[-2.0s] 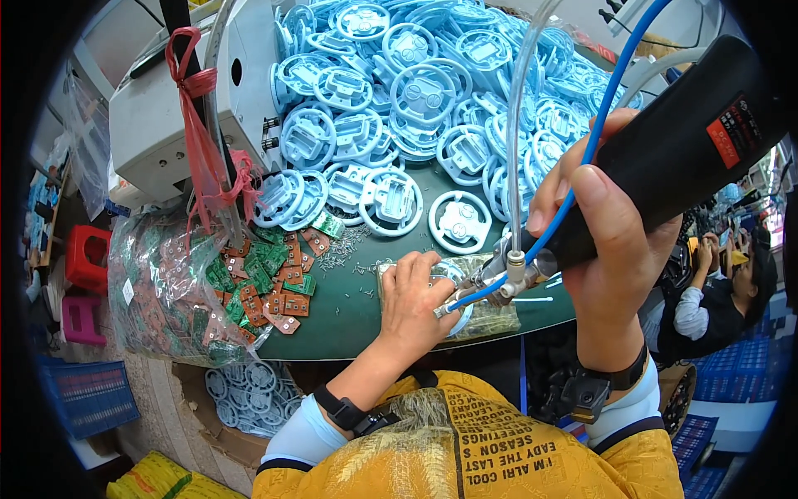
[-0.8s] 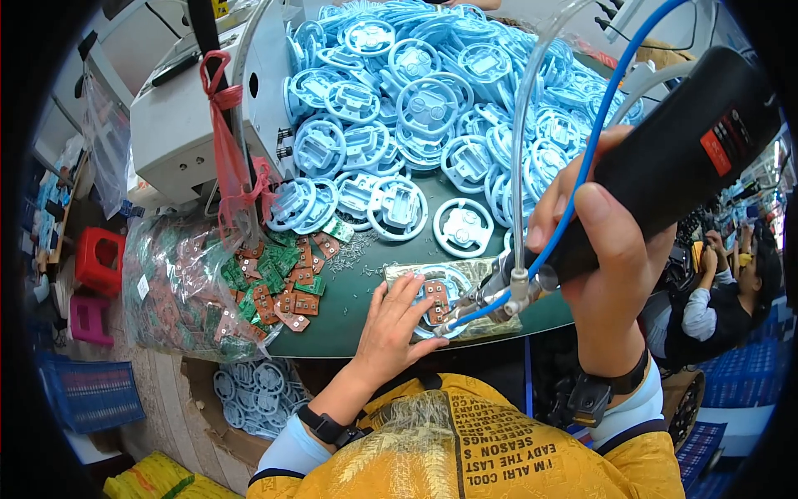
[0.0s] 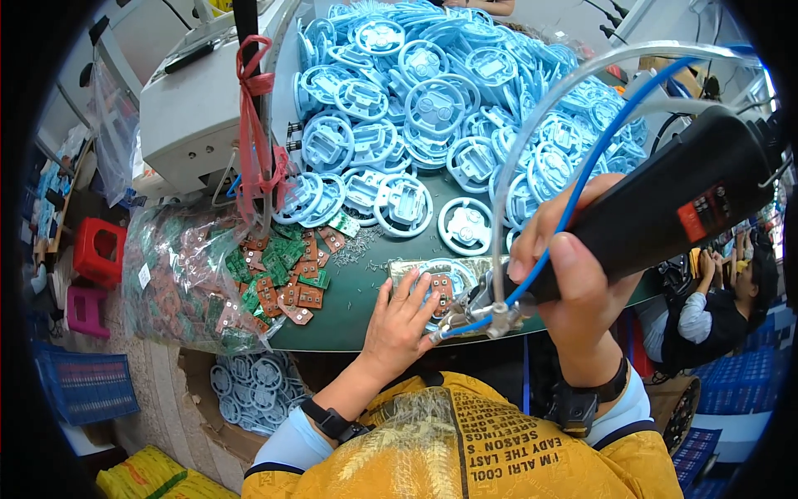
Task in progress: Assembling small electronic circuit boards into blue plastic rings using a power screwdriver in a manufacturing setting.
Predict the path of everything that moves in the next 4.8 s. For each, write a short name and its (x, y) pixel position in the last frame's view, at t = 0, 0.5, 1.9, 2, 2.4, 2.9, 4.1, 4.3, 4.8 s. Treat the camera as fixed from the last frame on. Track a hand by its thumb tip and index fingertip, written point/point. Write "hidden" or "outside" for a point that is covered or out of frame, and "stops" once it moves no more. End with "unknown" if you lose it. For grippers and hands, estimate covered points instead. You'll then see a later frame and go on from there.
black power screwdriver: (630, 225) (685, 174) (641, 175) (644, 170) (629, 143) (629, 143) (633, 113) (643, 120) (666, 89)
light blue plastic ring base: (444, 294) (443, 296) (444, 296) (445, 297) (446, 296) (446, 296) (451, 296) (448, 296) (464, 311)
small brown circuit board: (441, 296) (441, 295) (442, 295) (442, 295) (442, 294) (443, 295) (448, 293) (447, 299) (454, 312)
left hand: (440, 334)/(436, 297) (443, 335)/(436, 292) (430, 304)/(440, 259) (430, 304)/(439, 257) (436, 305)/(438, 254) (437, 307)/(440, 253) (439, 307)/(442, 252) (439, 288)/(436, 233) (632, 141)/(649, 42)
right hand: (554, 231)/(575, 175) (649, 161)/(644, 117) (588, 174)/(596, 130) (588, 164)/(599, 126) (588, 201)/(651, 160) (458, 320)/(454, 305) (599, 150)/(612, 117) (611, 143)/(609, 122) (543, 146)/(567, 123)

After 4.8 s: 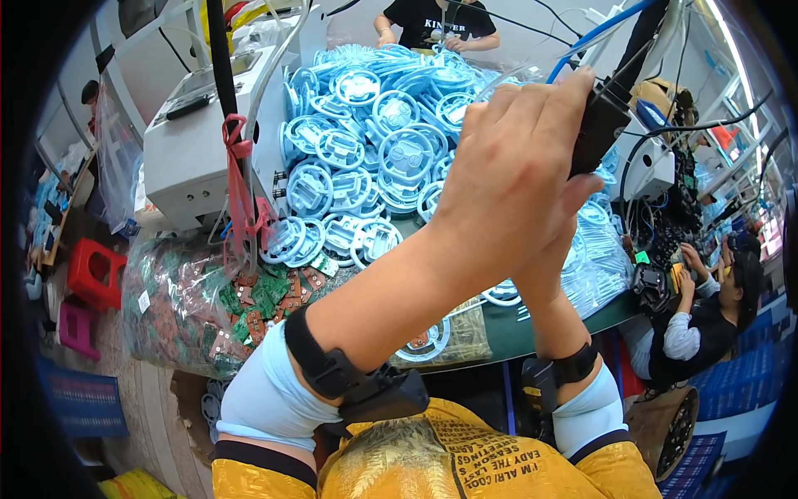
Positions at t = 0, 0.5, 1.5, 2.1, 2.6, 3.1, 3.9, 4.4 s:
black power screwdriver: (596, 131) (609, 203) (551, 255) (551, 251) (552, 252) (557, 256) (586, 192) (586, 162)
left hand: (579, 180)/(587, 86) (438, 319)/(435, 274) (404, 350)/(419, 318) (405, 352)/(419, 317) (407, 351)/(418, 317) (405, 352)/(417, 316) (410, 344)/(407, 304) (408, 345)/(403, 294)
right hand: (503, 190)/(524, 167) (589, 192)/(593, 150) (527, 266)/(543, 197) (524, 264)/(539, 196) (525, 265)/(538, 197) (504, 269)/(527, 213) (562, 183)/(578, 162) (444, 366)/(424, 345)

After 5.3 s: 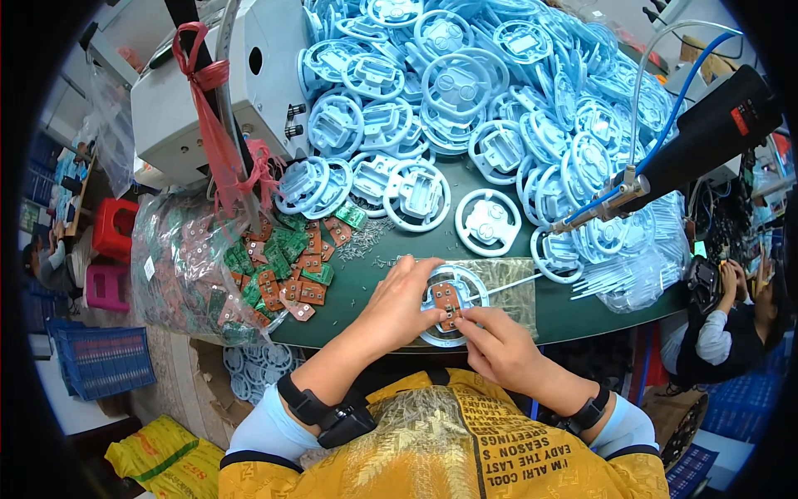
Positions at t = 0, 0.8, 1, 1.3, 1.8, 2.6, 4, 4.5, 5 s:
black power screwdriver: (696, 150) (696, 150) (696, 150) (696, 150) (696, 150) (732, 156) (719, 207) (731, 207) (700, 234)
left hand: (438, 315)/(438, 261) (435, 315)/(447, 259) (433, 315)/(448, 261) (441, 316)/(447, 262) (446, 314)/(448, 262) (440, 313)/(440, 259) (447, 311)/(458, 270) unknown
right hand: (470, 349)/(460, 322) (460, 329)/(464, 313) (462, 329)/(463, 312) (463, 328)/(461, 310) (565, 285)/(579, 267) unknown

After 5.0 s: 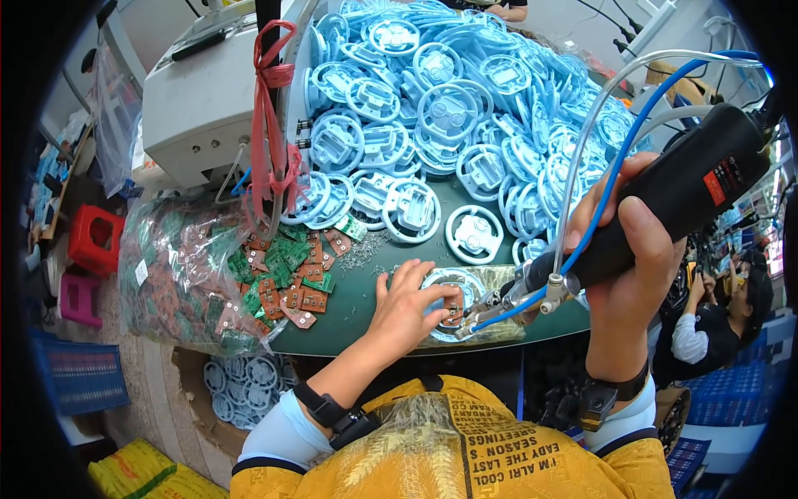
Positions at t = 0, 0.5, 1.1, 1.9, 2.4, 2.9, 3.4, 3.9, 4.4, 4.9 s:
black power screwdriver: (655, 210) (642, 211) (676, 217) (679, 194) (654, 149) (654, 149) (654, 149) (654, 149) (655, 148) (672, 215)
thin light blue plastic rod: hidden hidden hidden hidden (507, 292) (511, 307) stops
left hand: (444, 316)/(454, 292) (444, 316)/(454, 292) (442, 316)/(454, 292) (462, 313)/(462, 298) (454, 332)/(457, 294) (446, 338)/(446, 302) (447, 340)/(448, 300) (454, 352)/(464, 312) (454, 351)/(462, 312) (460, 341)/(464, 309)
right hand: (629, 201)/(622, 153) (620, 210)/(608, 163) (654, 216)/(651, 167) (656, 183)/(648, 144) (530, 300)/(536, 272) (496, 315)/(497, 307) (492, 317)/(493, 308) (492, 315)/(491, 306) (627, 167)/(629, 144) (648, 237)/(638, 169)

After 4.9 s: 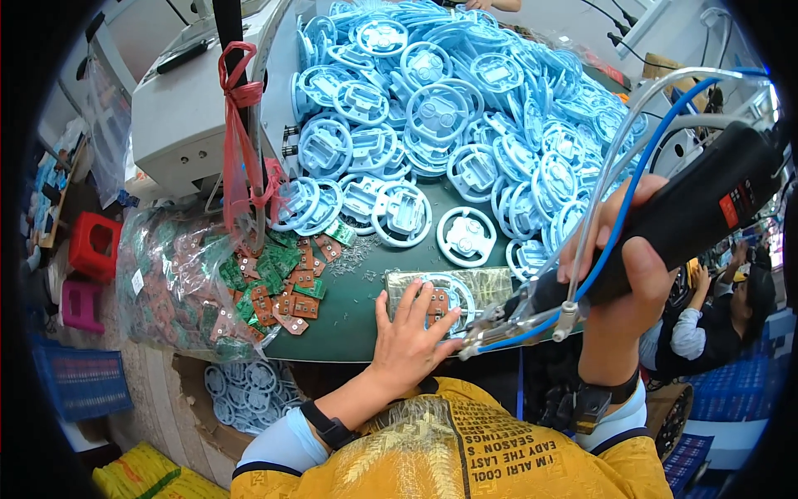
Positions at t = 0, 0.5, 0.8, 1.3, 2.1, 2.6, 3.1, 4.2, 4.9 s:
black power screwdriver: (667, 225) (680, 196) (644, 202) (632, 202) (616, 195) (682, 235) (655, 250) (658, 143) (664, 141)
left hand: (453, 345)/(457, 313) (449, 337)/(454, 316) (450, 338)/(451, 319) (451, 338)/(452, 319) (447, 338)/(451, 314) (427, 338)/(437, 298) (431, 350)/(444, 305) (414, 261)/(406, 257) (411, 306)/(398, 295)
right hand: (640, 246)/(632, 171) (661, 192)/(647, 124) (610, 206)/(609, 138) (594, 211)/(598, 145) (562, 204)/(583, 146) (631, 245)/(638, 161) (586, 262)/(609, 198) (611, 131)/(630, 105) (468, 243)/(453, 203)

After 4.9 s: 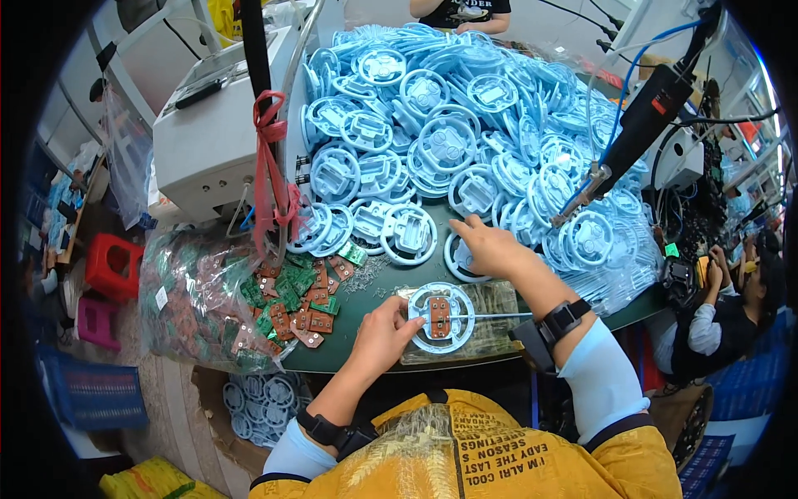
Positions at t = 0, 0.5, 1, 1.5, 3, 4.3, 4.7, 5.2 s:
light blue plastic ring base: (440, 318) (446, 323) (435, 326) (432, 327) (439, 328) (417, 287) (422, 298) (432, 314)
thin light blue plastic rod: (494, 316) (497, 299) (532, 320) (523, 316) (511, 311) (508, 303) (510, 301) (511, 311)
light blue steering-wheel cover: (466, 256) (498, 240) (455, 323) (451, 328) (446, 323) hidden (444, 305) (441, 311)
left hand: (420, 320)/(408, 310) (415, 336)/(411, 326) (416, 331)/(415, 314) (414, 326)/(420, 321) (415, 328)/(427, 316) (421, 324)/(420, 326) (410, 303)/(412, 293) (409, 314)/(418, 301)
right hand: (473, 259)/(457, 221) (518, 265)/(525, 260) (476, 337)/(484, 311) (454, 369)/(440, 300) (447, 367)/(430, 307) unknown

